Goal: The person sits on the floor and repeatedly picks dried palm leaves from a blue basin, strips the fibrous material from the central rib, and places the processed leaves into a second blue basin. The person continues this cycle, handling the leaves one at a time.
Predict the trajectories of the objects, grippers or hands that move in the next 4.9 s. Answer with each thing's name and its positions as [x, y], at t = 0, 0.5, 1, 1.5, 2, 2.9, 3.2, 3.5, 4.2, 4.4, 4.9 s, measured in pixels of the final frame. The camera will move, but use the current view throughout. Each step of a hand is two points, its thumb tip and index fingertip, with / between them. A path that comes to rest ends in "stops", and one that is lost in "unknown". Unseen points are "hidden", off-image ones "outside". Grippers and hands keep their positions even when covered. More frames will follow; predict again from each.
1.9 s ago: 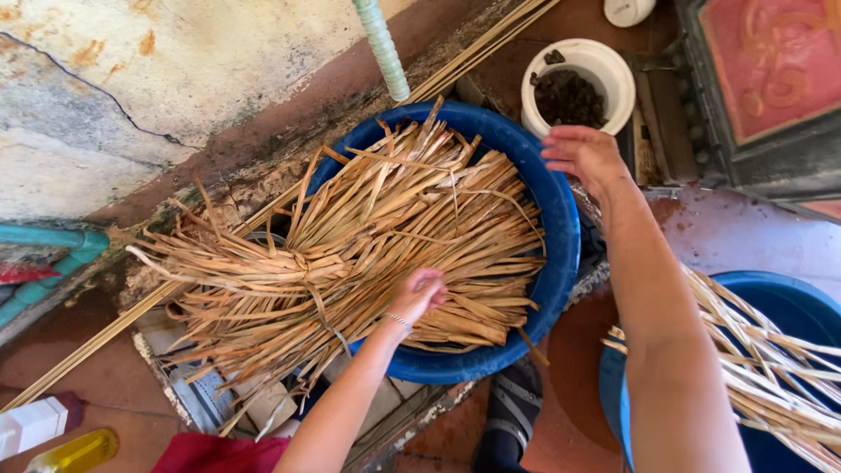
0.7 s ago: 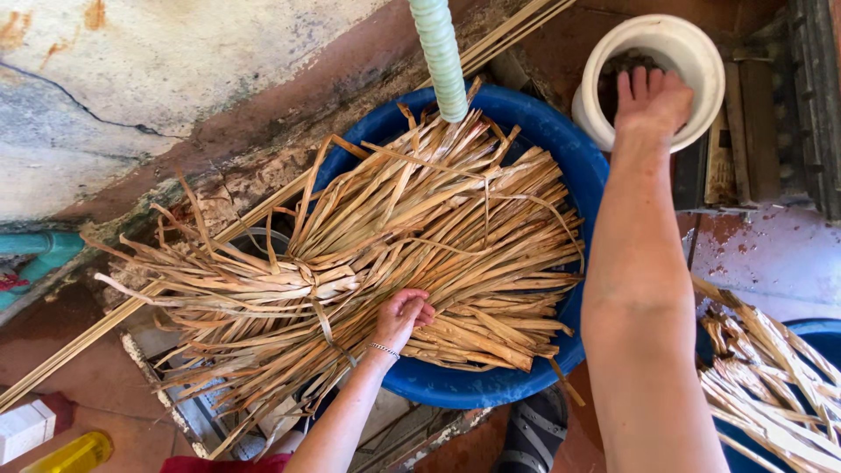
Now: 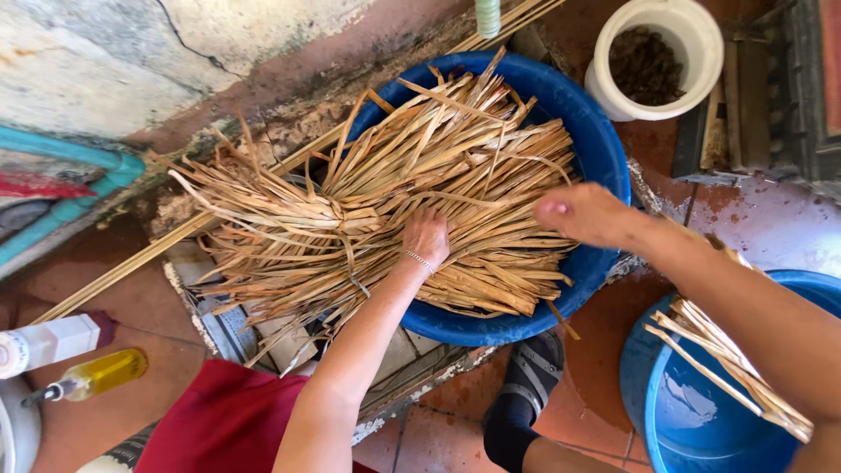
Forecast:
bunch of dried palm leaf strips: hidden [480, 298] [510, 300] [518, 269] [518, 301] [584, 261] [623, 271] [620, 270] [582, 284] [556, 291] [544, 283]
left hand: [443, 229]/[438, 224] [462, 319]/[461, 316] [439, 400]/[440, 397] [502, 291]/[495, 263] [532, 259]/[536, 267] [536, 326]/[536, 345] [522, 367]/[512, 375] [484, 367]/[473, 372] [490, 249]/[498, 238] [507, 258]/[516, 254] [554, 222]/[554, 232]
right hand: [541, 215]/[538, 216] [509, 263]/[487, 272] [547, 240]/[533, 238] [520, 265]/[506, 250] [536, 241]/[506, 243] [665, 144]/[646, 156] [784, 135]/[752, 141] [801, 122]/[787, 118] [634, 190]/[617, 200] [587, 206]/[565, 215] [562, 208]/[547, 206]

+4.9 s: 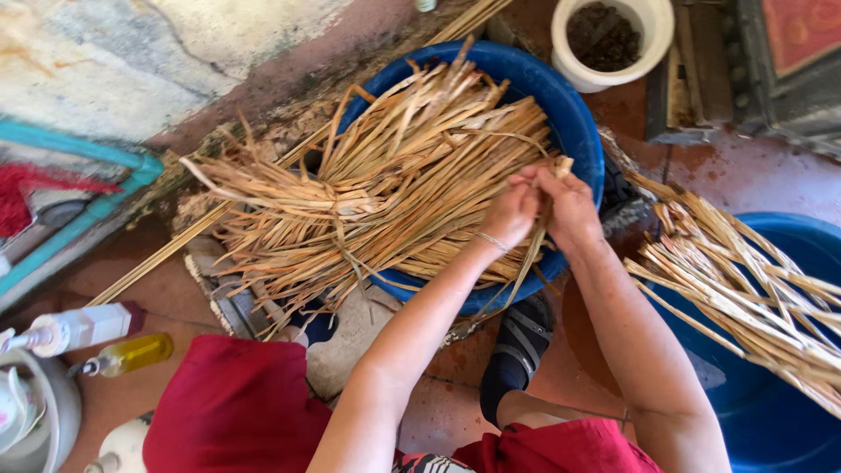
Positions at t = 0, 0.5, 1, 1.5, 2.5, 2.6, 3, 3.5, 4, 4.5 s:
bunch of dried palm leaf strips: [532, 247] [570, 212] [586, 220] [597, 232] [529, 258] [518, 247] [528, 230] [544, 206] [586, 206] [611, 216]
left hand: [538, 190]/[541, 201] [548, 261]/[540, 260] [507, 305]/[498, 307] [442, 292]/[455, 274] [480, 265]/[478, 258] [483, 270]/[480, 258] [521, 237]/[522, 228] [541, 205]/[533, 202] [544, 257]/[535, 259] [474, 300]/[464, 307]
right hand: [543, 173]/[530, 174] [665, 130]/[658, 130] [743, 126]/[732, 128] [694, 128]/[677, 129] [554, 181]/[535, 187] [579, 170]/[559, 167] [558, 164]/[546, 160] [578, 141]/[564, 142] [692, 127]/[681, 117] [776, 123]/[758, 124]

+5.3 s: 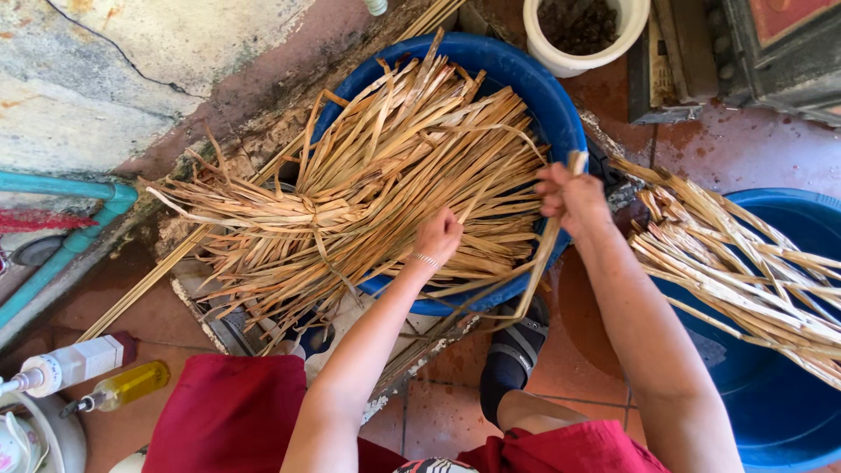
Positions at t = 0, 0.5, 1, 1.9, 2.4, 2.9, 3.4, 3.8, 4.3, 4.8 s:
bunch of dried palm leaf strips: [541, 260] [520, 250] [506, 243] [587, 200] [565, 206] [531, 195] [521, 228] [546, 232] [580, 176] [619, 181]
left hand: [456, 222]/[454, 228] [477, 291]/[479, 283] [514, 180]/[516, 181] [480, 312]/[478, 323] [429, 285]/[429, 275] [439, 291]/[440, 257] [479, 189]/[468, 161] [521, 177]/[523, 169] [541, 207]/[537, 222] [465, 277]/[458, 282]
right hand: [555, 163]/[544, 175] [527, 173]/[524, 173] [525, 160]/[518, 159] [694, 96]/[685, 99] [552, 106]/[559, 91] [479, 170]/[462, 155] [488, 168]/[487, 146] [526, 148]/[520, 149] [700, 46]/[674, 61] [795, 70]/[758, 91]

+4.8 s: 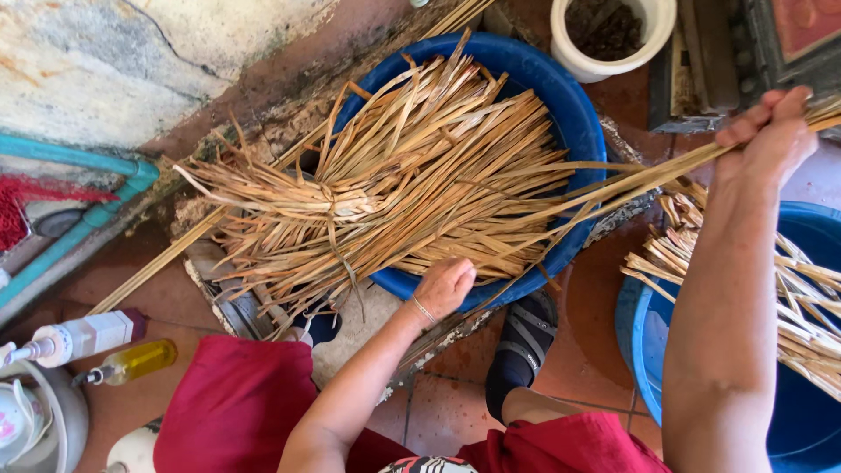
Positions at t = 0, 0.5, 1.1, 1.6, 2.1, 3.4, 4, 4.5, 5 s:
bunch of dried palm leaf strips: [631, 184] [630, 253] [572, 249] [528, 227] [515, 233] [625, 219] [648, 269] [543, 228] [548, 218]
left hand: [473, 271]/[465, 275] [449, 213]/[446, 200] [454, 205]/[456, 184] [472, 263]/[485, 240] [520, 170]/[530, 161] [438, 275]/[448, 265] [468, 205]/[474, 201] [479, 207]/[478, 208] [565, 146]/[562, 149]
right hand: [814, 83]/[776, 102] [813, 125]/[788, 158] [575, 150]/[570, 161] [592, 147]/[572, 142] [537, 152]/[527, 154] [790, 105]/[773, 113] [809, 137]/[801, 159] [604, 122]/[589, 121] [585, 119]/[569, 123]

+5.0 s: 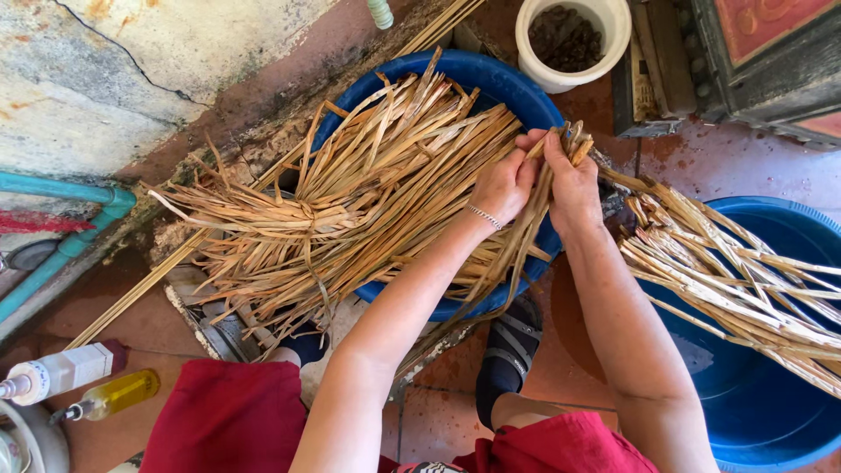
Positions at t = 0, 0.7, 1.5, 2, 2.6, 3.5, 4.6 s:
bunch of dried palm leaf strips: [526, 230] [591, 179] [607, 215] [605, 211] [580, 231] [534, 239] [554, 192]
left hand: [536, 160]/[534, 163] [579, 199]/[566, 192] [505, 309]/[494, 310] [451, 332]/[446, 337] [454, 210]/[453, 199] [486, 205]/[468, 184] [526, 230]/[524, 243]
right hand: [551, 135]/[536, 139] [657, 103]/[641, 110] [771, 108]/[758, 111] [784, 86]/[763, 89] [658, 95]/[646, 110] [551, 132]/[557, 136] [631, 102]/[613, 106]

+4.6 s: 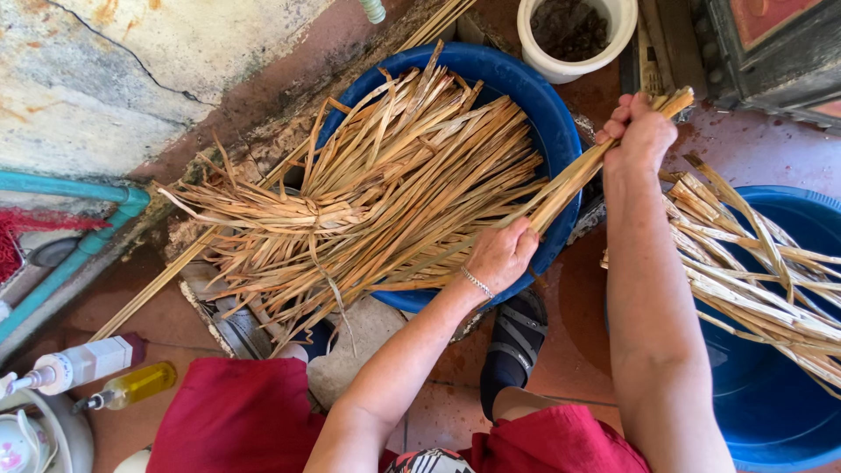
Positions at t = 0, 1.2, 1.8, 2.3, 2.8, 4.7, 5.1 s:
bunch of dried palm leaf strips: [562, 191] [611, 149] [595, 97] [481, 183] [491, 224] [474, 109] [830, 234]
left hand: [533, 229]/[531, 241] [438, 281]/[419, 229] [494, 227]/[501, 205] [420, 244]/[432, 215] [432, 243]/[443, 225] [111, 6]/outside [608, 168]/[616, 178]
right hand: [644, 97]/[626, 101] [731, 32]/[726, 51] outside/[619, 24] [491, 144]/[481, 129] [479, 215]/[464, 194] [740, 233]/[795, 165] outside

